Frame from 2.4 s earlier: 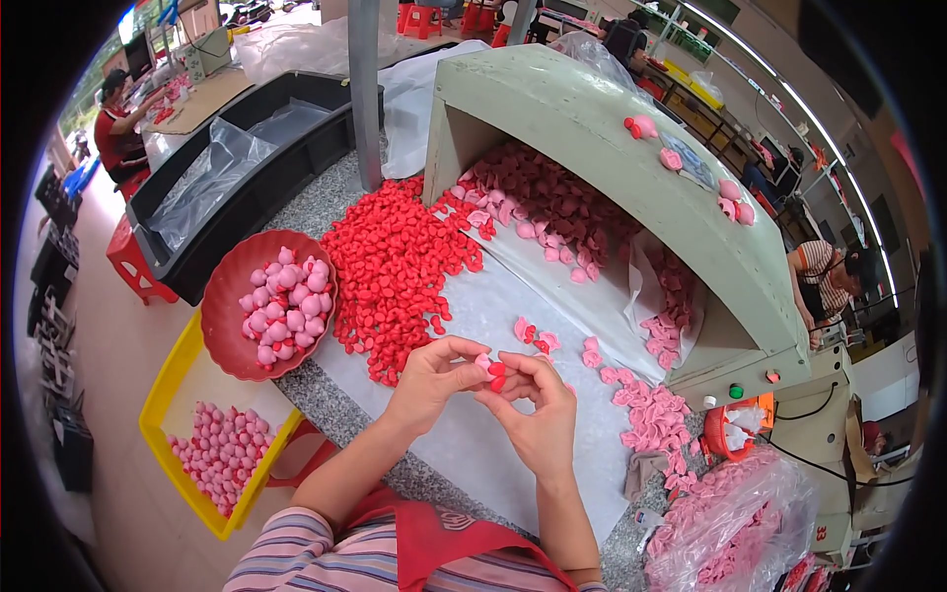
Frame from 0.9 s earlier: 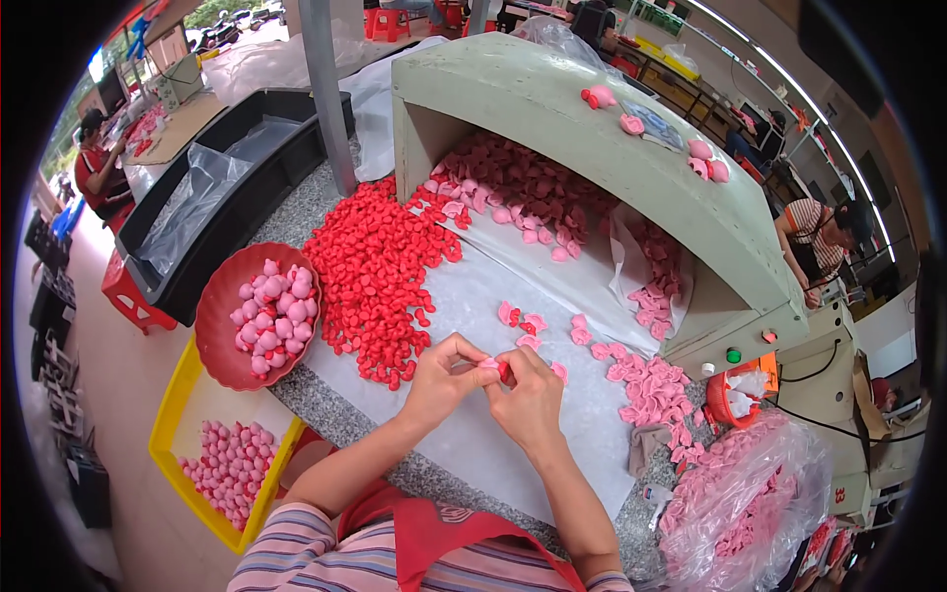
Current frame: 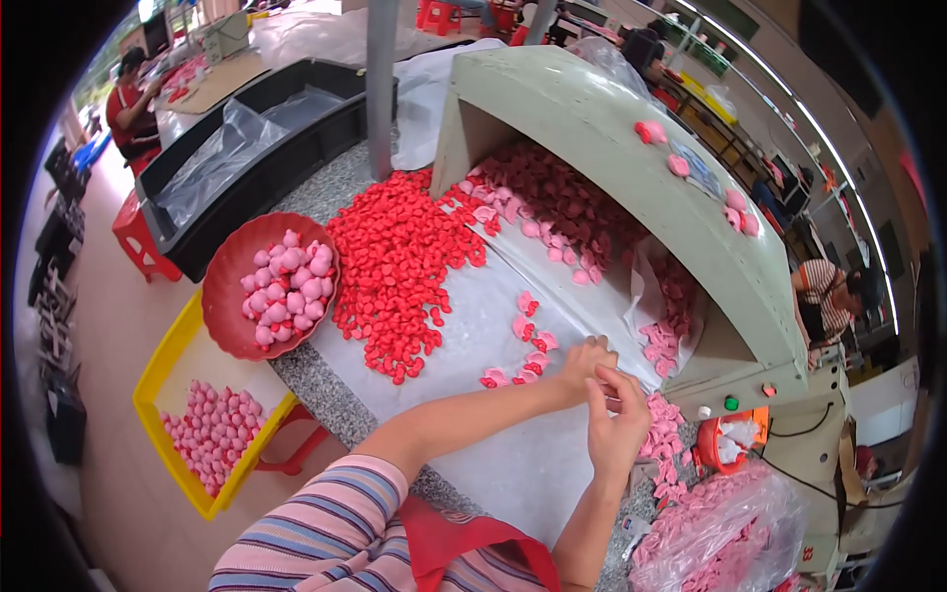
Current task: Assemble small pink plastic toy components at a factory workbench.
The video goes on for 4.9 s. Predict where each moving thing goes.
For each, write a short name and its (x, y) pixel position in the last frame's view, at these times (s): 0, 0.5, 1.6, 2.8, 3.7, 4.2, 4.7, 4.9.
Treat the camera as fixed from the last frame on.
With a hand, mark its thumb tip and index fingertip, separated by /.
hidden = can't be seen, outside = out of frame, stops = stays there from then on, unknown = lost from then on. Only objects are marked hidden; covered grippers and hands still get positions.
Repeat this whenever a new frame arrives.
pink plastic toy shell: (489, 324) (422, 299) (496, 359) hidden (588, 346) stops
small red plastic piece: hidden (443, 300) (512, 369) (575, 347) stops
pink plastic toy shell: (590, 347) (590, 347) (590, 347) hidden (446, 251) (441, 341) (465, 375) (463, 385)
small red plastic piece: hidden hidden hidden hidden hidden (491, 336) (500, 375) (479, 383)
left hand: (602, 366)/(601, 358) (411, 298)/(423, 281) (493, 363)/(502, 349) (558, 350)/(561, 343) (435, 240)/(451, 230) (424, 341)/(443, 315) (444, 357)/(474, 350) (445, 361)/(475, 365)
right hand: (589, 380)/(598, 368) (438, 305)/(450, 293) (500, 388)/(510, 360) (549, 374)/(575, 353) (464, 330)/(462, 314) (490, 346)/(489, 329) (499, 385)/(507, 359) (481, 400)/(486, 377)

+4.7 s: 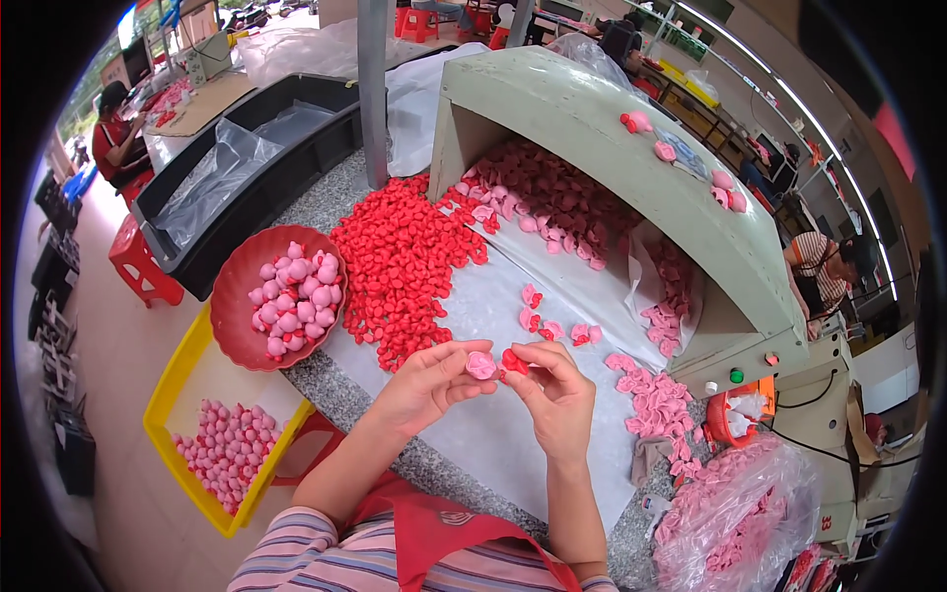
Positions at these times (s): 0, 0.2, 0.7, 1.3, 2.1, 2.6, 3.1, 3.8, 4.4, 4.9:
pink plastic toy shell: (479, 364) (479, 373) (494, 396) (494, 406) (517, 394) (557, 388) (589, 383) stops
small red plastic piece: (513, 361) (494, 370) (508, 402) (507, 411) (529, 401) (594, 378) (584, 390) stops
pink plastic toy shell: hidden hidden hidden hidden hidden hidden (453, 294) (422, 343) (498, 374) (520, 392)
small red plastic piece: hidden hidden hidden hidden hidden hidden hidden (452, 300) (533, 386) (553, 410)
left hand: (457, 349)/(484, 341) (458, 353)/(486, 355) (483, 374)/(494, 385) (492, 411)/(497, 397) (516, 394)/(520, 386) (598, 272)/(591, 256) (440, 283)/(451, 275) (401, 343)/(419, 322) (473, 363)/(493, 348) (505, 389)/(521, 368)
right hand: (513, 372)/(518, 346) (496, 387)/(500, 365) (491, 412)/(505, 384) (487, 420)/(509, 404) (512, 399)/(530, 396) (583, 385)/(597, 370) (478, 337)/(482, 321) (452, 304)/(456, 295) (551, 379)/(534, 371) (573, 405)/(551, 389)

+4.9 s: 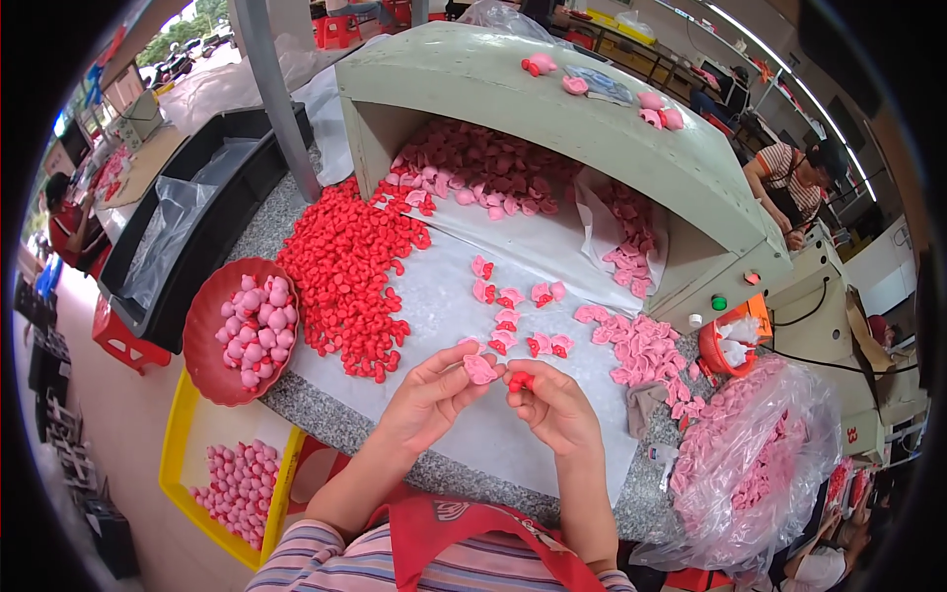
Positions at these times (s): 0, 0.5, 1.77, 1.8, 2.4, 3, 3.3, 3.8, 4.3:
pink plastic toy shell: (479, 369) (477, 378) (500, 400) (500, 400) (503, 407) (487, 378) (508, 378) (544, 377) (549, 363)
small red plastic piece: (519, 380) (494, 383) (513, 408) (513, 408) (514, 412) (498, 384) (533, 355) (548, 388) (555, 372)
left hand: (462, 369)/(476, 344) (471, 386)/(476, 361) (497, 408)/(497, 394) (495, 407)/(496, 394) (500, 411)/(500, 400) (487, 382)/(487, 369) (553, 383)/(554, 355) (702, 475)/(694, 462) (639, 425)/(643, 414)
right hand: (539, 371)/(513, 358) (497, 397)/(499, 369) (498, 412)/(520, 402) (496, 411)/(519, 401) (493, 410)/(513, 404) (482, 385)/(497, 378) (515, 360)/(526, 347) (538, 388)/(555, 378) (549, 378)/(565, 360)

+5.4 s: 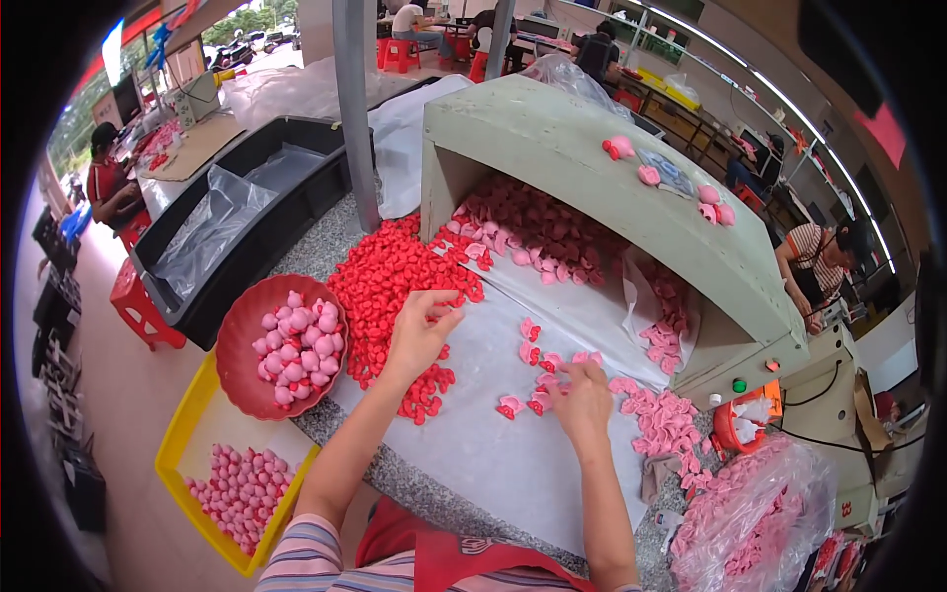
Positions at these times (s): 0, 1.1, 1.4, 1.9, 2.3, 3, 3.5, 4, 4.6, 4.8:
pink plastic toy shell: hidden hidden (570, 358) (580, 424) (575, 432) (576, 447) (579, 458) (568, 456) (569, 450) (562, 446)
small red plastic piece: hidden (586, 429) (588, 422) (583, 437) (579, 447) (579, 455) (577, 455) (569, 458) (566, 449) (563, 451)
left hand: (461, 315)/(457, 295) (563, 285)/(564, 274) (557, 351)/(572, 344) (568, 433)/(582, 408) (570, 435)/(571, 425) (570, 454)/(566, 444) (566, 447)/(563, 440) (555, 459)/(555, 450) (547, 441)/(553, 437) (550, 446)/(549, 440)
right hand: (557, 380)/(562, 366) (580, 431)/(582, 416) (582, 435)/(590, 410) (581, 447)/(590, 427) (564, 465)/(578, 437) (571, 464)/(576, 446) (562, 471)/(574, 453) (552, 464)/(574, 454) (549, 457)/(575, 452) (546, 455)/(570, 451)

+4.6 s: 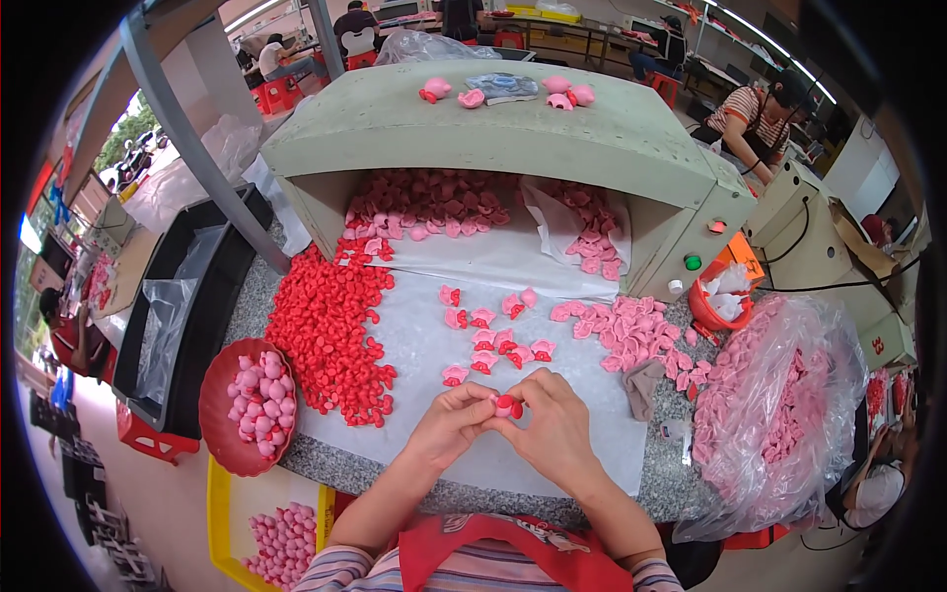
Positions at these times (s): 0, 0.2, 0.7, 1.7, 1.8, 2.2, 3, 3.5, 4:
pink plastic toy shell: (500, 406) (489, 404) (461, 354) (437, 339) stops
small red plastic piece: (507, 404) (504, 407) (482, 381) (447, 338) stops
pink plastic toy shell: hidden hidden hidden (420, 201) (367, 237) (357, 388) (409, 401) (433, 405) (436, 392)
small red plastic piece: hidden hidden hidden hidden hidden hidden (418, 403) (445, 400) (450, 394)
left hand: (486, 403)/(492, 396) (489, 406)/(487, 401) (459, 362)/(453, 356) (407, 200)/(416, 197) (345, 241)/(356, 227) (332, 398)/(342, 370) (384, 399)/(400, 376) (428, 410)/(430, 392) (434, 400)/(436, 386)
right hand: (494, 418)/(517, 404) (490, 417)/(510, 405) (465, 383)/(476, 351) (427, 383)/(425, 371) (403, 354)/(402, 343) (386, 335)/(389, 324) (430, 410)/(415, 387) (436, 417)/(438, 389) (441, 414)/(444, 391)

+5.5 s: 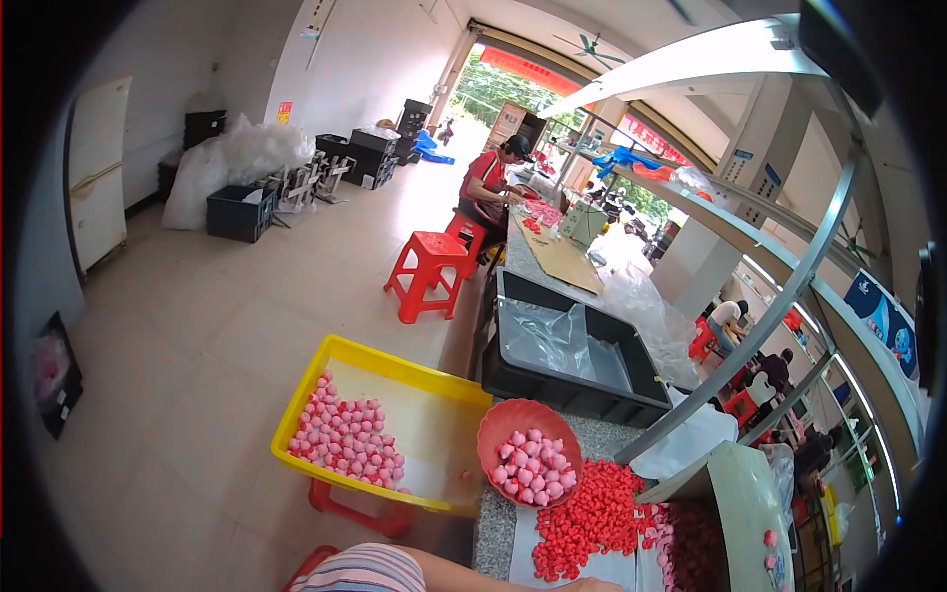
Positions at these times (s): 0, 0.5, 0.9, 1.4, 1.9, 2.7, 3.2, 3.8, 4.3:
pink plastic toy shell: hidden outside outside (626, 586) stops
pink plastic toy shell: hidden hidden hidden hidden hidden (684, 589) outside outside outside
small red plastic piece: hidden hidden hidden hidden (555, 582) outside outside stops
left hand: outside outside outside (612, 572)/(622, 575) (665, 587)/(667, 583) (687, 589)/outside outside outside outside
right hand: outside outside outside outside (552, 589)/(560, 584) outside outside outside outside

